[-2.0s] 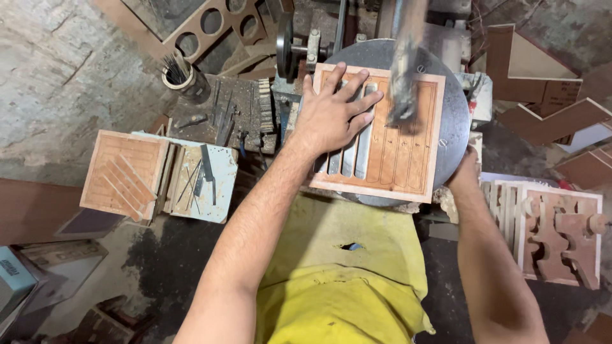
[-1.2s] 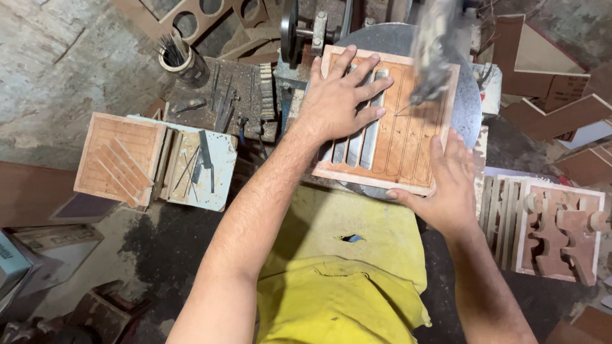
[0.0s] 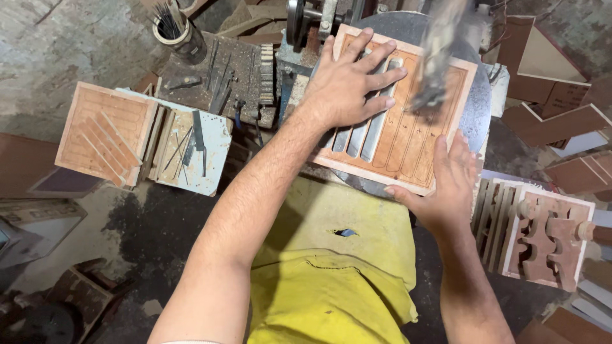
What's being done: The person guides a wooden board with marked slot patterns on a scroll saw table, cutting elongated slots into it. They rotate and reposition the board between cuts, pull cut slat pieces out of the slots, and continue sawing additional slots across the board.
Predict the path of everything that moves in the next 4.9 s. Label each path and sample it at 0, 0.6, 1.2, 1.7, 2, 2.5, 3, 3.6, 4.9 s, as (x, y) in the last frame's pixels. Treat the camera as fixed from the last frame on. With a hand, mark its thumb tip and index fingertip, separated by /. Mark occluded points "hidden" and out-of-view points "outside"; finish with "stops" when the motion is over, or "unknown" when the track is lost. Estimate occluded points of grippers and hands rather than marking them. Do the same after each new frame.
square wooden board with slots: (396, 108) (393, 109) (396, 107) (399, 104) (399, 101) (401, 97) (402, 94) (402, 88) (407, 74)
left hand: (392, 106)/(401, 73) (393, 104)/(400, 71) (394, 103)/(403, 70) (398, 100)/(405, 67) (396, 98)/(405, 65) (398, 93)/(407, 60) (400, 90)/(408, 57) (402, 84)/(411, 51) (406, 69)/(413, 37)
right hand: (389, 193)/(442, 139) (395, 191)/(445, 135) (395, 192)/(446, 136) (396, 189)/(449, 133) (397, 187)/(448, 131) (397, 184)/(450, 127) (396, 181)/(450, 122) (397, 175)/(451, 113) (400, 161)/(454, 99)

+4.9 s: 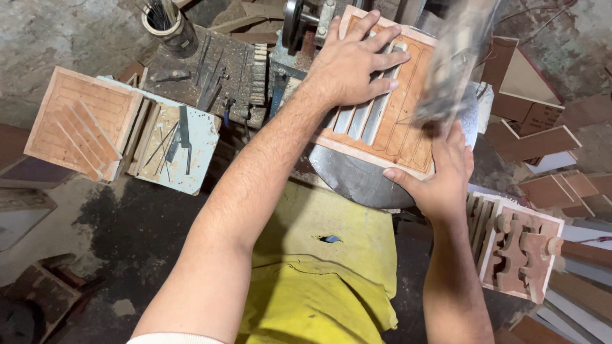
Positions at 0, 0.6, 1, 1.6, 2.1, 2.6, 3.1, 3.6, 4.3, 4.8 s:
square wooden board with slots: (396, 92) (393, 94) (396, 88) (398, 83) (399, 78) (401, 74) (403, 72) (403, 65) (371, 70) (355, 81)
left hand: (394, 87)/(403, 56) (374, 134)/(389, 105) (375, 126)/(390, 98) (377, 121)/(392, 92) (379, 114)/(395, 87) (380, 110)/(397, 80) (380, 102)/(400, 76) (379, 97)/(398, 71) (371, 106)/(374, 73) (376, 111)/(373, 72)
right hand: (384, 175)/(438, 120) (386, 177)/(440, 122) (387, 172)/(441, 111) (389, 167)/(439, 111) (390, 162)/(443, 104) (392, 158)/(441, 106) (395, 155)/(439, 104) (395, 153)/(432, 117) (402, 141)/(430, 112) (407, 134)/(418, 115)

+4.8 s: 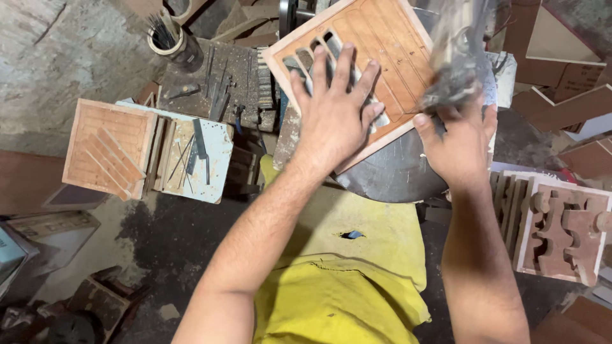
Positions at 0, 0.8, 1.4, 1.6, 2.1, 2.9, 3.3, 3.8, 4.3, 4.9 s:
square wooden board with slots: (356, 76) (348, 88) (346, 92) (346, 91) (347, 92) (346, 106) (343, 124) (350, 138) (362, 154) (382, 165)
left hand: (381, 105)/(373, 64) (401, 85)/(420, 57) (400, 85)/(415, 56) (400, 81)/(413, 53) (398, 79)/(412, 46) (387, 79)/(395, 43) (365, 91)/(370, 56) (351, 103)/(352, 67) (344, 123)/(339, 84) (348, 157)/(332, 119)
right hand: (417, 123)/(427, 101) (418, 115)/(445, 78) (418, 111)/(419, 76) (420, 104)/(422, 80) (399, 141)/(423, 108) (408, 136)/(418, 108) (410, 136)/(417, 115) (419, 128)/(422, 109) (431, 122)/(435, 97) (428, 111)/(436, 99)

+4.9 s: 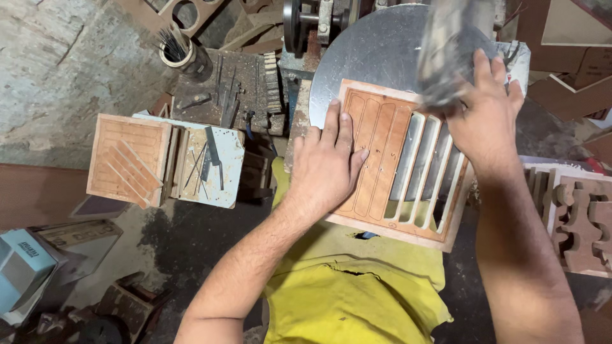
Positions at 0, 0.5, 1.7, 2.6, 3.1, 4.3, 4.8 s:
square wooden board with slots: (397, 162) (403, 162) (404, 153) (401, 150) (401, 144) (406, 131) (406, 125)
left hand: (361, 155)/(343, 118) (392, 134)/(386, 88) (398, 124)/(393, 79) (396, 118)/(391, 75) (396, 113)/(392, 70) (401, 98)/(395, 57) (403, 93)/(396, 49)
right hand: (443, 104)/(450, 91) (445, 92)/(449, 65) (456, 84)/(476, 42) (454, 81)/(460, 56) (455, 74)/(476, 34) (468, 52)/(477, 27) (471, 43)/(477, 17)

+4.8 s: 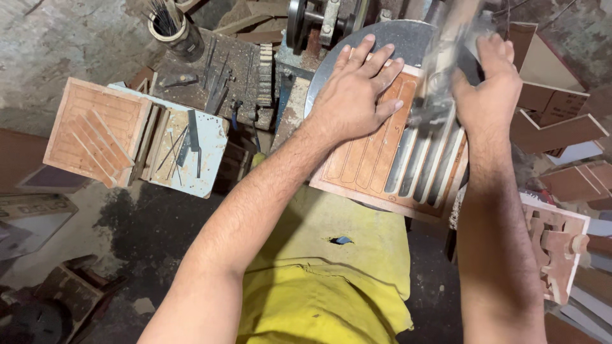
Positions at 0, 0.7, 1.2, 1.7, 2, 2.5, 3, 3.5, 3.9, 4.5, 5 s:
square wooden board with slots: (395, 137) (397, 128) (399, 122) (402, 118) (403, 116) (402, 114) (407, 118) (412, 112) (414, 109) (417, 104) (418, 101)
left hand: (397, 104)/(397, 60) (401, 96)/(401, 51) (403, 89)/(402, 43) (403, 84)/(403, 40) (405, 82)/(404, 37) (404, 83)/(403, 39) (383, 106)/(390, 72) (377, 130)/(380, 100) (378, 126)/(381, 95) (380, 120)/(384, 90) (382, 115)/(386, 88)
right hand: (466, 67)/(475, 43) (466, 64)/(485, 29) (471, 52)/(488, 23) (469, 51)/(486, 23) (471, 52)/(490, 16) (437, 143)/(473, 96) (396, 199)/(462, 150) (396, 193)/(466, 146) (398, 189)/(466, 141) (400, 185)/(468, 139) (400, 184)/(468, 135)

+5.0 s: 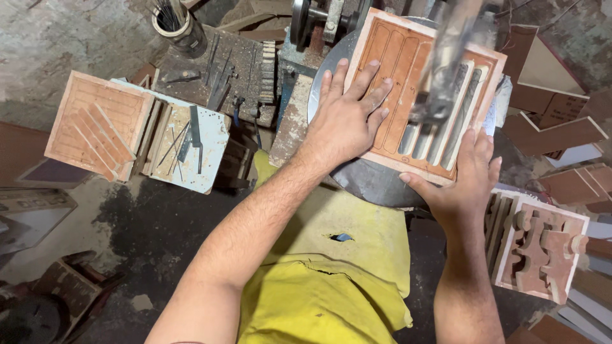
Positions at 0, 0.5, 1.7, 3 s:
square wooden board with slots: (421, 96) (422, 91) (426, 77) (431, 63)
left hand: (384, 110)/(389, 83) (386, 107)/(389, 79) (391, 92)/(394, 64) (395, 79)/(397, 47)
right hand: (401, 179)/(470, 131) (401, 177)/(470, 129) (406, 164)/(478, 110) (409, 150)/(480, 94)

